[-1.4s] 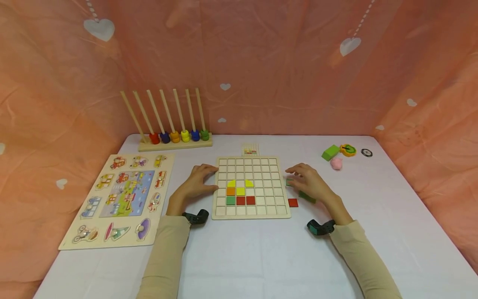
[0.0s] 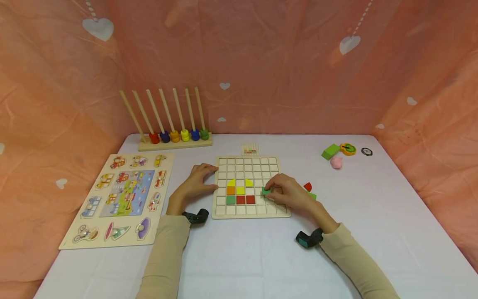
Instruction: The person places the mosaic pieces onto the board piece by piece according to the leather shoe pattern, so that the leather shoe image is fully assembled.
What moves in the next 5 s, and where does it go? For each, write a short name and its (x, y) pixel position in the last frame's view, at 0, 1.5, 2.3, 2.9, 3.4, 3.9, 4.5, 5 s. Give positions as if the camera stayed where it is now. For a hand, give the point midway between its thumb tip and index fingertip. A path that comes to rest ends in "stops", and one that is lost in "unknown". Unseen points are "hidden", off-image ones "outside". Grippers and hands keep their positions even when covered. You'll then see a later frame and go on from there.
green square tile: hidden hidden (304, 193) (296, 188) (275, 193) (270, 200) stops
right hand: (264, 194) (286, 185) (300, 195) (292, 190) (272, 195) (269, 202) (279, 189) (293, 195)

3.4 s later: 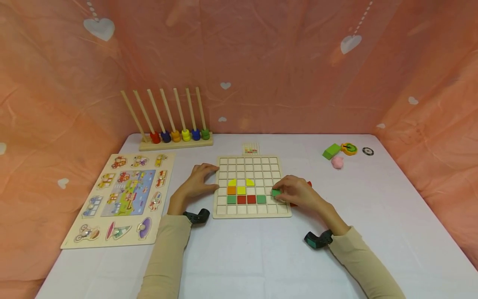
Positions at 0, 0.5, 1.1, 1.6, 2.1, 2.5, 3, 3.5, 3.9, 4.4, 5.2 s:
lime green square tile: (313, 196) (313, 196) (313, 196) (313, 196) (313, 196) (312, 196) (304, 191) (262, 186) (253, 192) stops
right hand: (273, 195) (270, 202) (280, 189) (294, 195) (293, 202) (304, 199) (299, 194) (256, 189) (248, 194) (249, 195) (265, 184)

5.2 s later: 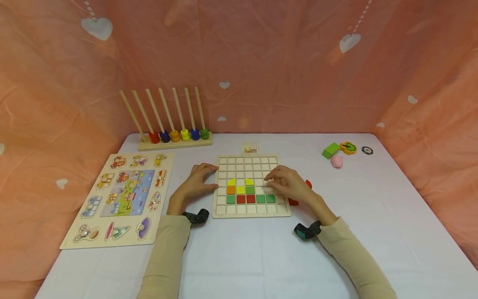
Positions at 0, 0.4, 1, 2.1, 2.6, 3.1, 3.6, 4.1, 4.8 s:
red square tile: (293, 202) (293, 202) (293, 199) (262, 188) stops
right hand: (264, 184) (286, 189) (289, 201) (258, 192) (257, 192) (273, 177) (300, 176) (303, 183) (300, 182)

